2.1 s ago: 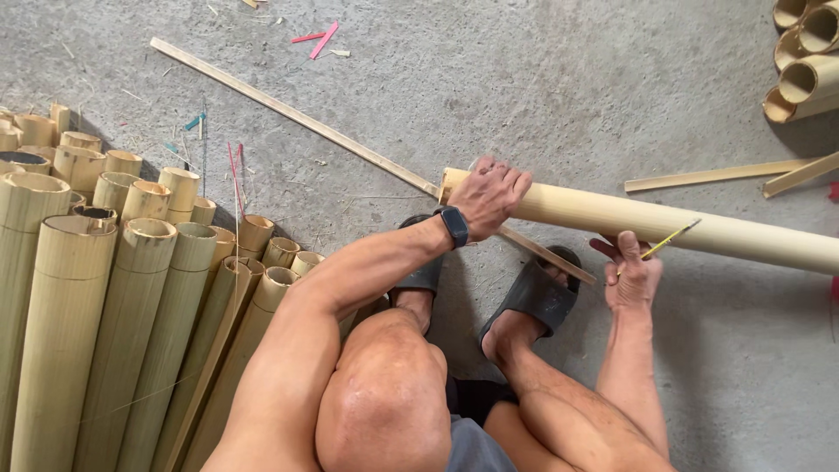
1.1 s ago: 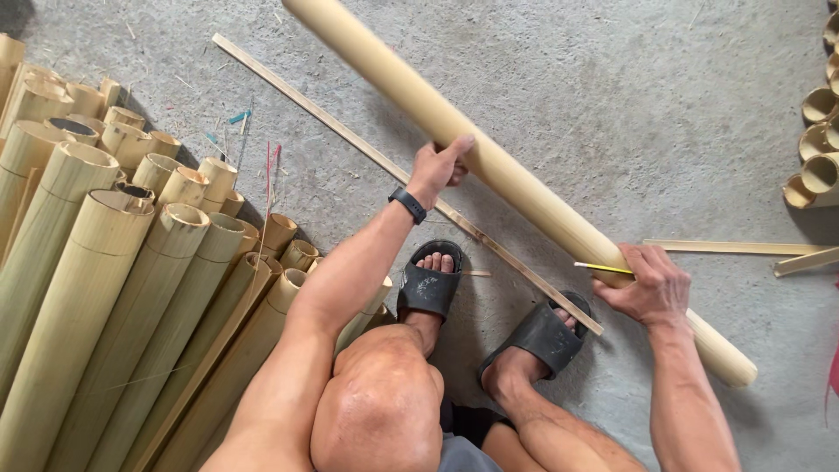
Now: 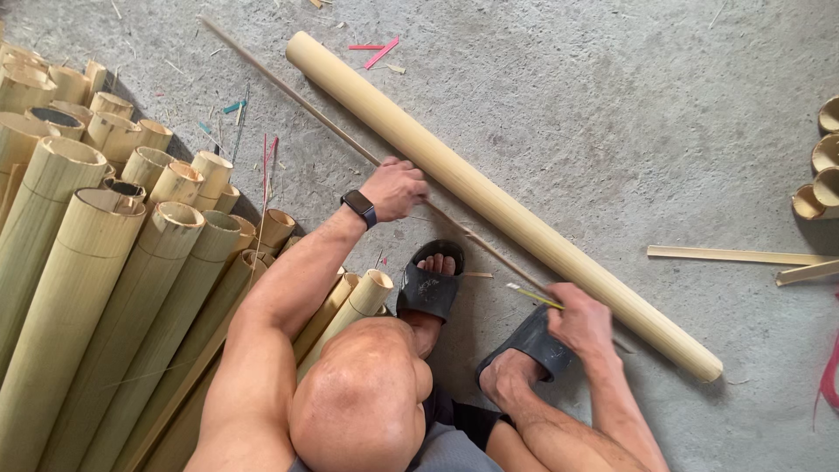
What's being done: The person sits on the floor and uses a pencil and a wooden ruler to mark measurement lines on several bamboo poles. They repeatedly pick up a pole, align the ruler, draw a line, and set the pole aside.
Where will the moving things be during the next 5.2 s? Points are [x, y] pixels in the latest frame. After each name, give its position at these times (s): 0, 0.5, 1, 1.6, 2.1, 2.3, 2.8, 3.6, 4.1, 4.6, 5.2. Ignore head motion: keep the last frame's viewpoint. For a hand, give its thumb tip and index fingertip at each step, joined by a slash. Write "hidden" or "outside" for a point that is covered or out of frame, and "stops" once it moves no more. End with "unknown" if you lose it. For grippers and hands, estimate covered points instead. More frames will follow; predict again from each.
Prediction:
yellow pencil: [537, 296] [603, 289] [594, 282] [573, 272] [564, 263] [561, 262] [567, 261] [605, 320] [593, 323] [615, 331] [616, 316]
long wooden ruler strip: [417, 194] [510, 210] [504, 203] [510, 207] [513, 208] [538, 209] [554, 219] [425, 159] [433, 157] [600, 182] [600, 182]
pale yellow bamboo pole: [501, 210] [501, 210] [499, 217] [503, 221] [497, 220] [496, 219] [500, 215] [376, 158] [372, 154] [427, 174] [423, 175]
left hand: [424, 196]/[426, 196] [390, 100]/[377, 77] [335, 77]/[295, 52] [336, 78]/[298, 50] [351, 89]/[295, 50] [479, 196]/[485, 157] [501, 234]/[526, 216] [373, 180]/[403, 161] [374, 181]/[404, 161] [484, 270]/[508, 250] [505, 276]/[535, 257]
right hand: [549, 301]/[547, 282] [603, 295]/[605, 277] [594, 293]/[596, 275] [573, 279]/[575, 264] [563, 274]/[566, 260] [567, 276]/[568, 261] [572, 277]/[574, 264] [570, 301]/[576, 303] [562, 295]/[568, 299] [579, 295]/[580, 303] [579, 296]/[585, 304]

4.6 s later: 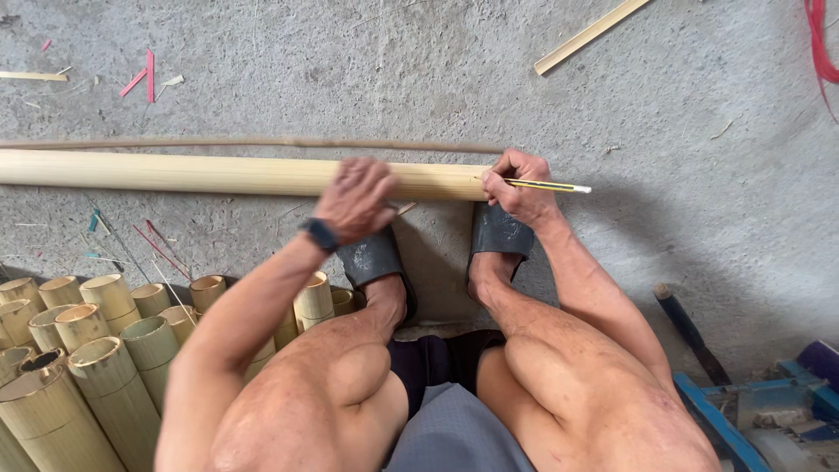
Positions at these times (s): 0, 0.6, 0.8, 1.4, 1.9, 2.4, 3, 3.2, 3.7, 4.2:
yellow pencil: [540, 185] [539, 165] [535, 163] [534, 162] [537, 161] [535, 162] [531, 168] [536, 166] [537, 166] [548, 176]
pale yellow bamboo pole: [236, 174] [232, 179] [234, 176] [235, 173] [235, 168] [234, 168] [235, 167] [236, 162] [238, 157] [218, 156]
left hand: [390, 207]/[390, 176] [414, 198]/[425, 161] [417, 195]/[423, 160] [424, 197]/[423, 154] [423, 192]/[422, 156] [423, 194]/[419, 154] [424, 191]/[419, 160] [428, 197]/[423, 150] [429, 194]/[425, 152] [423, 202]/[416, 153]

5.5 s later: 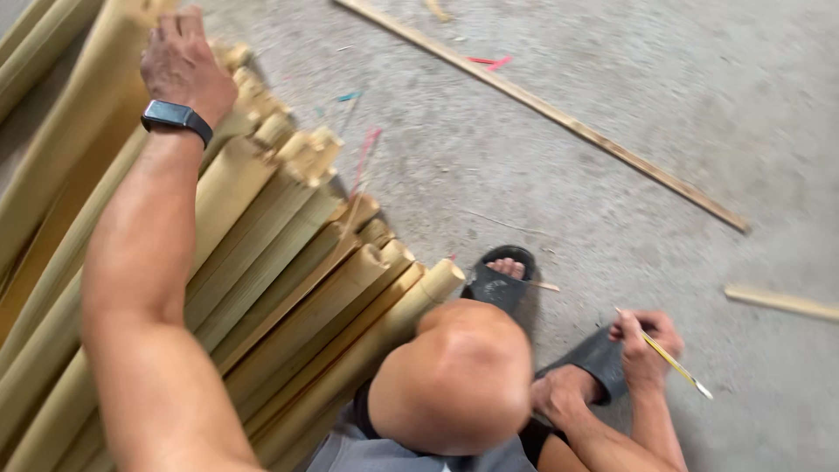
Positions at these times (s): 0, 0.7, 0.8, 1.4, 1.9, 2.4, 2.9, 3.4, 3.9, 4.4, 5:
yellow pencil: [665, 354] [676, 424] [669, 428] [670, 434] [734, 426] [662, 269] [691, 291] [726, 347] [734, 363] [727, 358] [722, 352]
long wooden ruler strip: [537, 106] [537, 106] [537, 106] [537, 106] [537, 106] [537, 106] [548, 180] [654, 287] [658, 305] [670, 309] [672, 304]
greenish bamboo pole: hidden outside outside outside [807, 254] [731, 377] [673, 330] [669, 316] [661, 323] [675, 327] [676, 321]
left hand: [212, 69]/[190, 20] outside outside [712, 251]/[709, 245] [551, 257]/[570, 213] [484, 239]/[512, 214] [463, 181]/[438, 146] [473, 153]/[445, 130] [455, 148]/[423, 134] [459, 147]/[432, 138] [458, 143]/[431, 136]
right hand: [627, 312]/[627, 317] [661, 373]/[660, 375] [656, 374]/[657, 380] [659, 383]/[659, 387] [743, 369]/[731, 367] [692, 271]/[704, 239] [710, 323]/[713, 315] [736, 364]/[724, 338] [717, 371]/[731, 356] [712, 364]/[727, 348] [701, 371]/[736, 340]

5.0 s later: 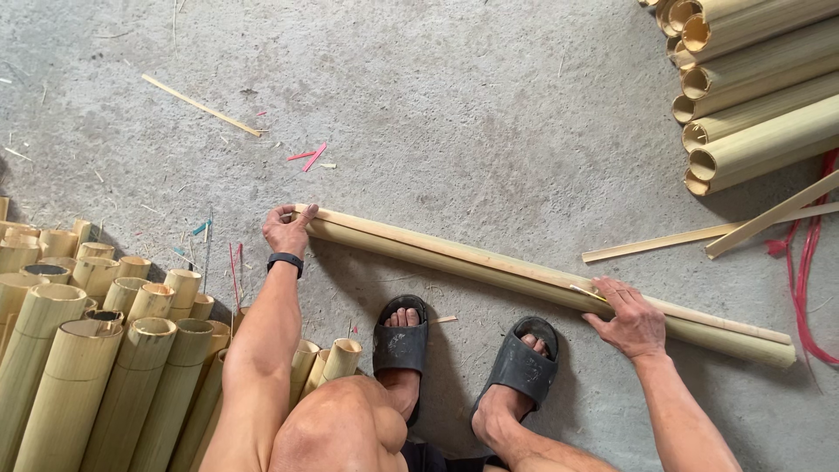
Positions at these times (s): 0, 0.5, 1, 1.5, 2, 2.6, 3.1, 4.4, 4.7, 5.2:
yellow pencil: [593, 295] [562, 302] [482, 304] [615, 325] [572, 324] [573, 323] [592, 324] [583, 315] stops
long wooden ruler strip: [537, 271] [524, 273] [453, 269] [363, 240] [345, 238] [346, 236] [387, 217] stops
greenish bamboo pole: [537, 285] [523, 287] [447, 282] [350, 249] [329, 249] [329, 247] [357, 248] [363, 250] stops
left hand: [315, 206]/[294, 208] [379, 221]/[355, 191] [444, 287]/[465, 261] [362, 268]/[384, 244] [343, 267]/[369, 242] [345, 265]/[369, 240] [466, 319]/[481, 280] [482, 317]/[494, 285] stops
right hand: [587, 319]/[596, 281] [568, 322]/[574, 279] [495, 323]/[496, 282] [576, 316]/[573, 321] [535, 314]/[543, 319] [536, 312]/[544, 316] [548, 306]/[552, 309] [543, 313]/[552, 317] stops

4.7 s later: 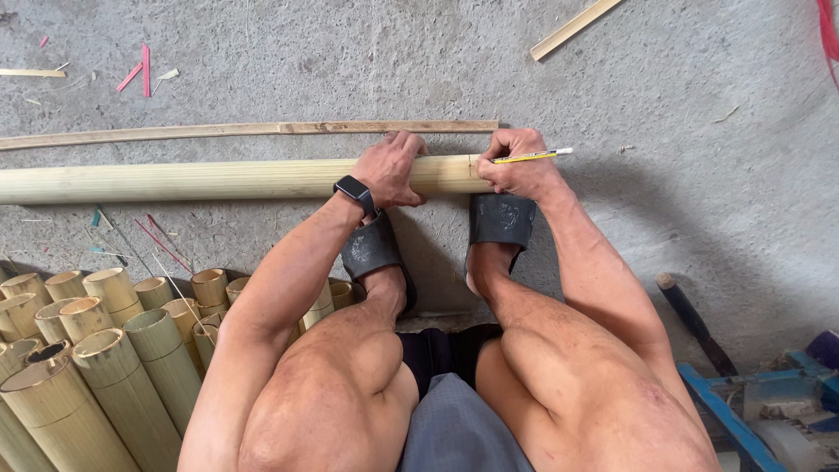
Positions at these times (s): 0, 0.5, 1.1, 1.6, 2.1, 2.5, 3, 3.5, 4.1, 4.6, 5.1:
yellow pencil: [527, 157] [529, 156] [527, 161] [525, 160] [526, 162] [525, 163] [547, 174] [516, 174] [503, 162] [484, 185] [487, 195]
greenish bamboo pole: [236, 180] [237, 174] [232, 172] [229, 167] [231, 167] [227, 160] [188, 151] outside hidden hidden hidden
left hand: [420, 200]/[418, 152] [424, 196]/[420, 148] [422, 193]/[414, 155] [421, 190]/[409, 153] [425, 190]/[416, 154] [428, 188]/[421, 148] [381, 183]/[386, 137] [1, 284]/outside outside outside outside
right hand: [480, 166]/[490, 168] [481, 165]/[493, 167] [482, 175]/[491, 179] [480, 176]/[489, 179] [482, 176]/[492, 179] [482, 172]/[491, 174] [479, 149]/[485, 152] [460, 154]/[466, 155] [468, 139]/[461, 152] [480, 161]/[473, 158] [489, 175]/[485, 173]

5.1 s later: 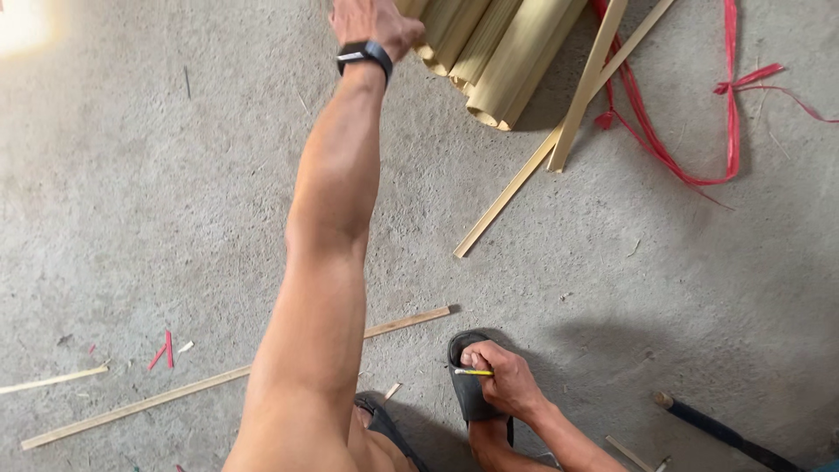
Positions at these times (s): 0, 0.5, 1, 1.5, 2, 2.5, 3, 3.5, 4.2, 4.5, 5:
yellow pencil: [475, 372] [501, 316] [467, 310] [417, 342] [455, 339] [417, 360] [454, 325] [490, 314] [495, 282] [496, 308] [491, 290]
long wooden ruler strip: [240, 372] [240, 372] [240, 372] [240, 372] [240, 372] [230, 443] [296, 407] [415, 351] [443, 303] [441, 304] [456, 298]
tan bamboo pole: hidden [433, 179] [484, 201] [524, 232] [468, 312] [467, 296] [460, 297] [460, 297] [466, 292] [464, 296] [471, 295]
yellow bamboo pole: hidden [404, 149] [495, 181] [555, 217] [505, 185] stops
left hand: [401, 14]/outside [395, 344]/[418, 314] [354, 389]/[337, 353] [349, 323]/[318, 292] [288, 384]/[277, 364] [314, 380]/[266, 355] [303, 401]/[296, 394] [338, 355]/[324, 342] [248, 356]/[227, 352] [246, 356]/[228, 350] [243, 354]/[230, 358]
right hand: [471, 354]/[468, 352] [483, 331]/[478, 331] [440, 327]/[438, 302] [441, 352]/[435, 332] [476, 352]/[475, 327] [449, 356]/[436, 348] [477, 335]/[473, 326] [488, 323]/[480, 308] [504, 292]/[496, 283] [508, 299]/[492, 296] [494, 297]/[492, 287]

